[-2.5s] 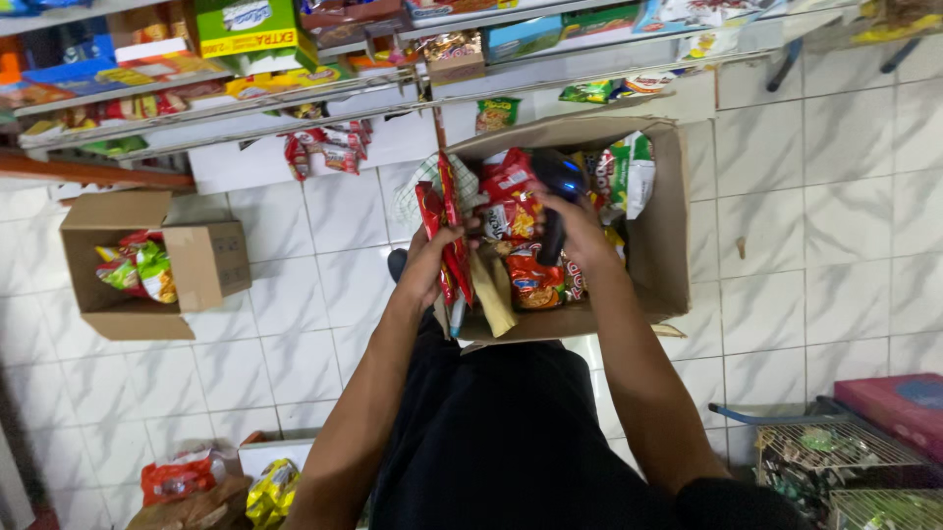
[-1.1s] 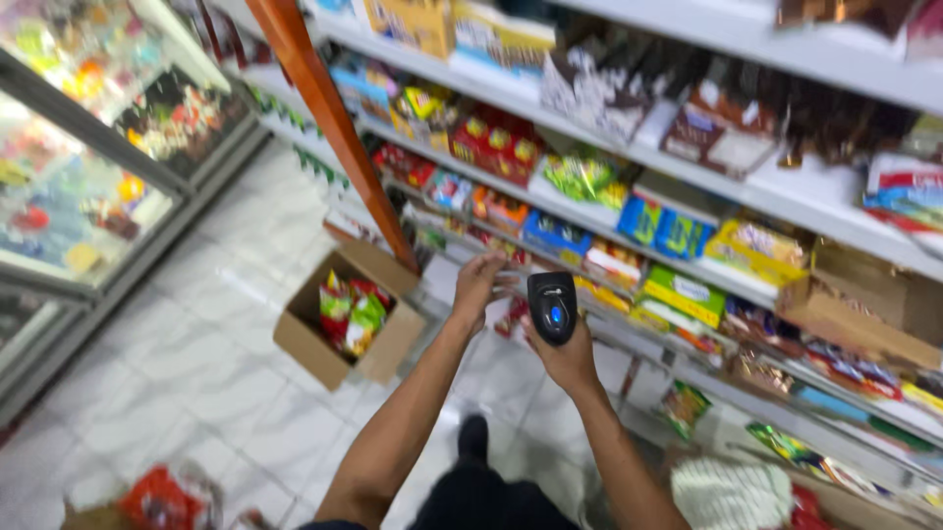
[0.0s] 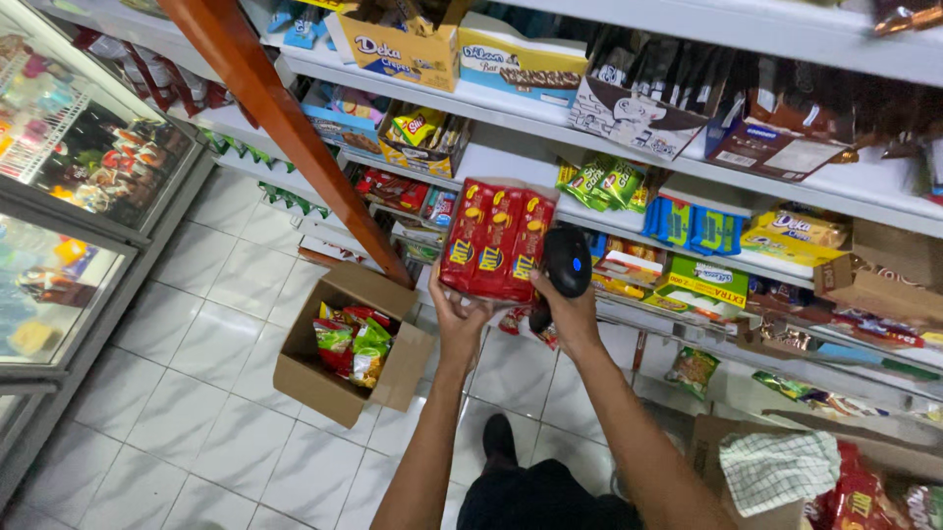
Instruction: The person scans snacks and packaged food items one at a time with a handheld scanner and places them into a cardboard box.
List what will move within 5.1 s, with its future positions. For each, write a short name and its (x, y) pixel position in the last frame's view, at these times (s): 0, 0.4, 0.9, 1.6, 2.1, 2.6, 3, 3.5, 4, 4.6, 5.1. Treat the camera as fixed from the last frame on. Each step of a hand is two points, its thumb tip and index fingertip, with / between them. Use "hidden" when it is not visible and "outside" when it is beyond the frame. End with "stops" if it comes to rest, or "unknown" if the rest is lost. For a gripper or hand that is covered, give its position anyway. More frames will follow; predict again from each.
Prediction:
black handheld barcode scanner: (567, 261) (650, 413) outside outside outside outside outside outside outside outside (918, 516)
red tray of Ritz packs: (498, 241) (575, 377) (896, 517) outside outside outside stops
white checkered cloth: (779, 468) (779, 468) (779, 468) (779, 468) (779, 468) (779, 468) (779, 468) (779, 468) (853, 509) outside (837, 472)
left hand: (488, 304)/(442, 259) (531, 401)/(519, 379) (866, 516)/(869, 468) outside outside outside outside outside/(916, 515) (888, 506)/(881, 485) (879, 457)/(875, 452) (871, 490)/(866, 476)
right hand: (534, 277)/(543, 264) (613, 429)/(627, 410) outside outside outside outside outside outside outside outside (883, 513)/(888, 517)

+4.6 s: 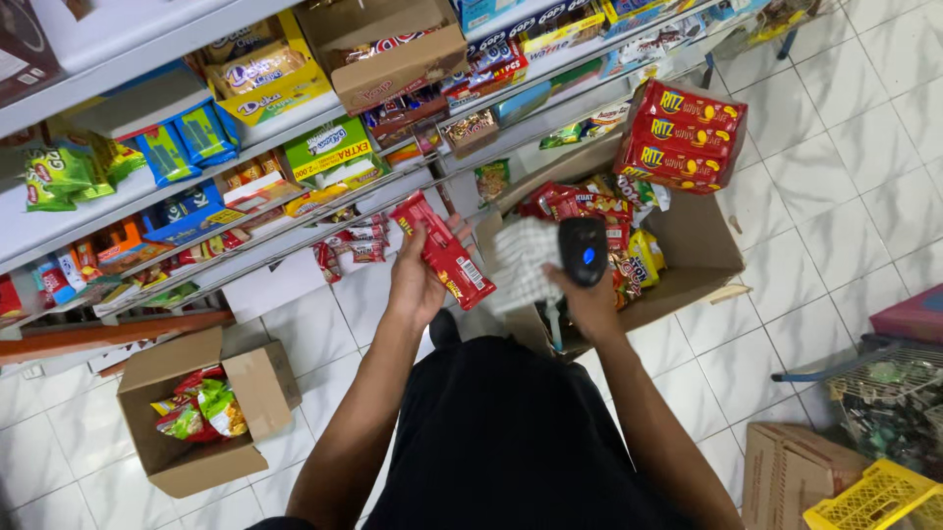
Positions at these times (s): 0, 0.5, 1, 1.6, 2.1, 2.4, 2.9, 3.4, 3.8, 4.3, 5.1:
black handheld barcode scanner: (582, 250) (545, 220) (594, 249) (566, 287) (664, 259) (748, 261) (788, 210) (766, 180) (752, 175) (709, 241) (687, 241)
white checkered cloth: (523, 262) (512, 226) stops
red Ritz cracker pack: (442, 250) (470, 254) (498, 240) (509, 214) (594, 285) (674, 250) (685, 184) (693, 161) (685, 157) stops
left hand: (417, 226)/(433, 217) (457, 246)/(462, 234) (518, 250)/(516, 243) (526, 224)/(523, 214) (597, 287)/(613, 269) (615, 251)/(626, 236) (656, 185)/(648, 160) (649, 154)/(658, 144) (657, 147)/(668, 141) (608, 257)/(609, 239) (610, 229)/(601, 226)
right hand: (547, 272)/(558, 257) (521, 240)/(535, 236) (552, 262)/(566, 248) (534, 305)/(544, 305) (622, 263)/(637, 253) (705, 242)/(724, 247) (742, 205)/(749, 201) (735, 185)/(747, 184) (726, 187)/(752, 173) (682, 251)/(685, 247) (660, 257)/(661, 258)

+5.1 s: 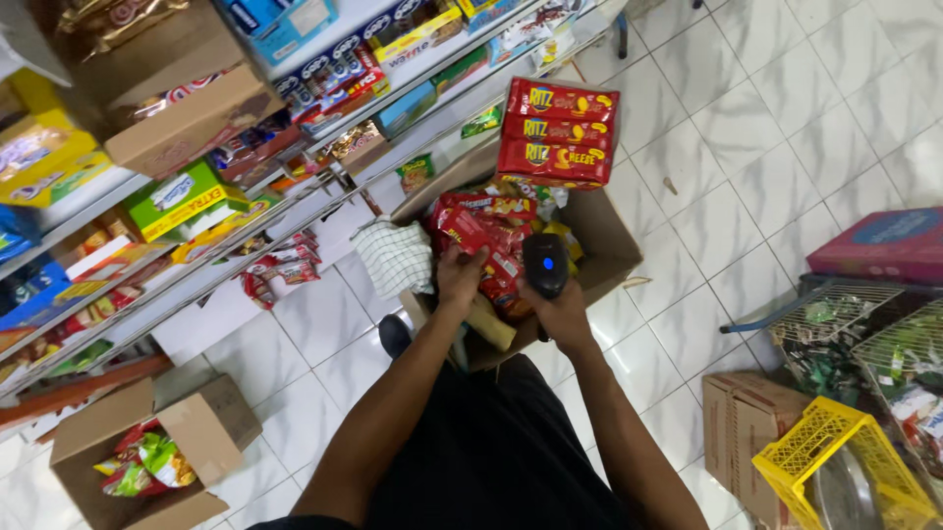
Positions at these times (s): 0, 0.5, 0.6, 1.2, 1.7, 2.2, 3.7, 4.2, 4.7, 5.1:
black handheld barcode scanner: (545, 264) (509, 320) (503, 330) (517, 338) (461, 373) (525, 296) (634, 139) (598, 150) (594, 156) (593, 180)
red Ritz cracker pack: (482, 246) (360, 338) (315, 355) (329, 385) (335, 335) (420, 337) (564, 125) (560, 132) stops
left hand: (487, 246)/(479, 243) (395, 318)/(394, 306) (360, 326)/(368, 319) (401, 350)/(408, 334) (398, 308)/(400, 295) (456, 332)/(455, 300) (511, 130)/(506, 121) (540, 201)/(547, 135) (526, 191)/(539, 137) (537, 206)/(538, 174)
right hand: (518, 285)/(524, 283) (482, 349)/(496, 336) (471, 359)/(482, 342) (470, 356)/(479, 343) (429, 404)/(438, 386) (490, 315)/(496, 297) (603, 152)/(618, 148) (584, 171)/(604, 149) (580, 178)/(600, 135) (578, 198)/(599, 173)

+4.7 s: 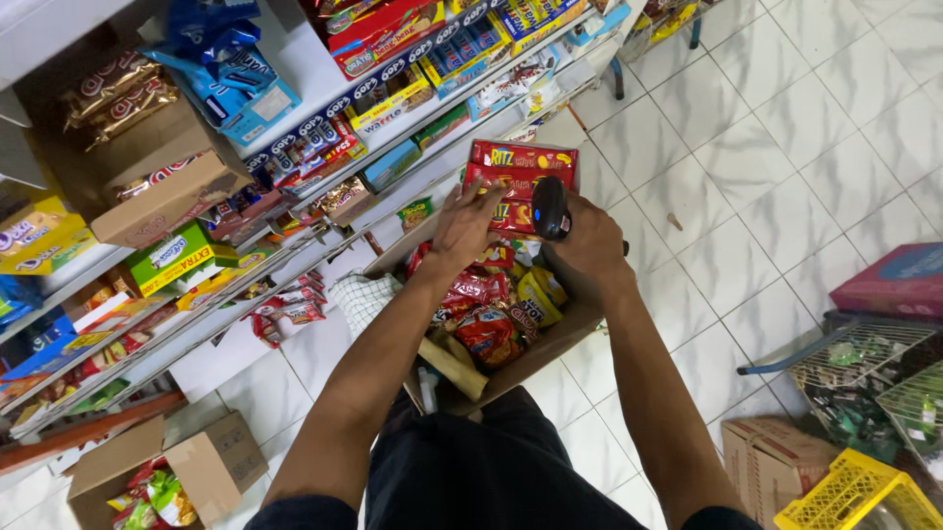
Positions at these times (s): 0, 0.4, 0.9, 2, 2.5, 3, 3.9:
black handheld barcode scanner: (550, 209) (549, 234) (505, 325) (530, 329) (526, 319) (520, 317) (467, 366)
red Ritz cracker pack: (474, 290) (475, 286) (475, 280) (456, 356) (403, 290) (429, 299) (411, 290)
left hand: (495, 239)/(503, 188) (500, 257)/(498, 227) (452, 306)/(466, 275) (455, 381)/(468, 342) (402, 303)/(407, 282) (449, 325)/(439, 307) (437, 304)/(442, 296)
right hand: (538, 232)/(553, 188) (536, 252)/(554, 226) (486, 339)/(490, 334) (486, 335)/(501, 327) (491, 333)/(495, 322) (477, 332)/(492, 314) (433, 390)/(443, 374)

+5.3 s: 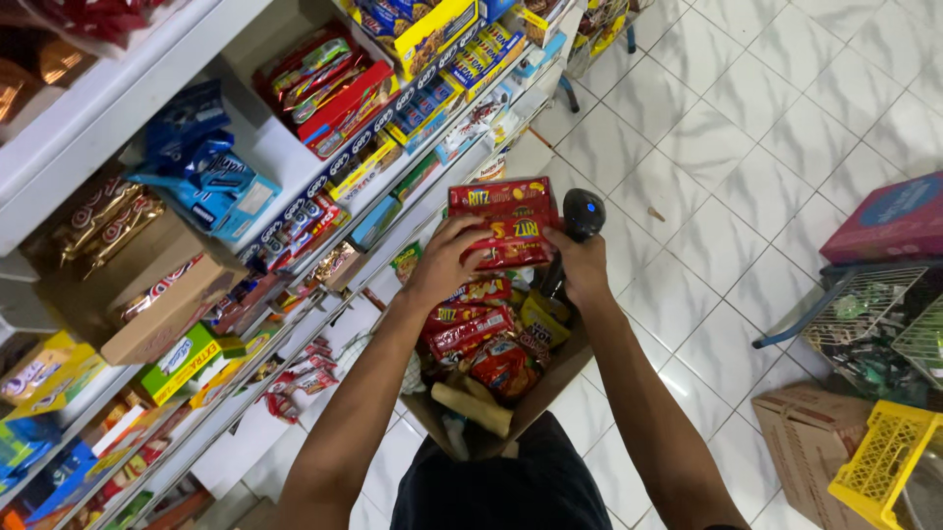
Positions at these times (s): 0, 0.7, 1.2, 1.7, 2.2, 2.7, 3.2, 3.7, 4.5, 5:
black handheld barcode scanner: (582, 215) (546, 200) (544, 199) (537, 209) (553, 271) (537, 345) (533, 331) (464, 384) (414, 374) (383, 351)
white checkered cloth: (354, 358) (354, 358) (354, 358) (354, 358) (354, 358) (354, 358) (354, 358) (354, 358) (354, 358) (352, 387)
red Ritz cracker pack: (508, 230) (497, 194) stops
red Ritz cracker pack: (471, 331) (471, 331) (471, 331) (471, 331) (471, 331) (494, 332) (472, 390) (411, 426) (350, 420) (315, 436)
left hand: (486, 255)/(489, 233) (472, 206)/(457, 180) (481, 205)/(456, 177) (479, 197)/(462, 173) (462, 302)/(461, 297) (484, 345)/(475, 319) (483, 415)/(476, 374) (413, 420)/(430, 390) (318, 399)/(369, 388) (287, 425)/(321, 399)
right hand: (547, 231)/(552, 227) (535, 223)/(542, 205) (535, 222)/(545, 205) (533, 233)/(543, 206) (534, 293)/(545, 272) (521, 369)/(522, 363) (498, 352)/(508, 339) (448, 416)/(454, 395) (402, 406)/(413, 381) (371, 378)/(383, 364)

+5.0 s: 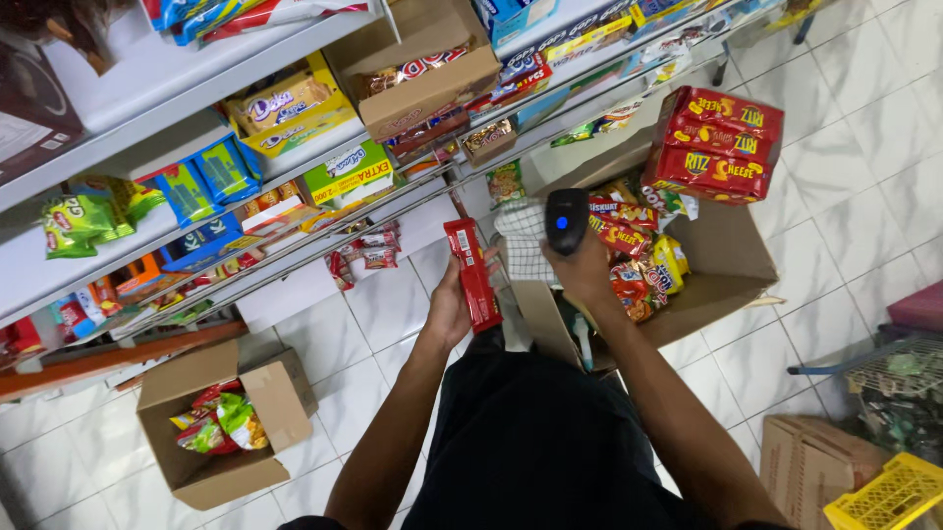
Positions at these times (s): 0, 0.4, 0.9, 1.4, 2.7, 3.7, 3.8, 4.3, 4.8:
black handheld barcode scanner: (566, 221) (568, 240) (590, 256) (531, 292) (578, 235) (812, 229) (806, 223) (786, 203) (727, 259)
white checkered cloth: (525, 243) (528, 240) (535, 276) (490, 292) (546, 239) (565, 226) stops
red Ritz cracker pack: (473, 274) (530, 299) (489, 248) (466, 239) (513, 266) (714, 204) (715, 190) (722, 180) (724, 170)
left hand: (452, 253)/(482, 244) (510, 253)/(545, 247) (467, 234)/(488, 234) (473, 248)/(488, 250) (494, 238)/(528, 250) (689, 204)/(682, 178) (691, 185)/(678, 161) (694, 174)/(693, 164) (626, 241)/(626, 222)
right hand: (543, 242)/(557, 233) (536, 254)/(560, 234) (552, 279)/(562, 268) (513, 322)/(526, 287) (558, 256)/(570, 242) (767, 222)/(775, 215) (764, 216)/(770, 213) (755, 210)/(771, 209) (700, 271)/(702, 272)

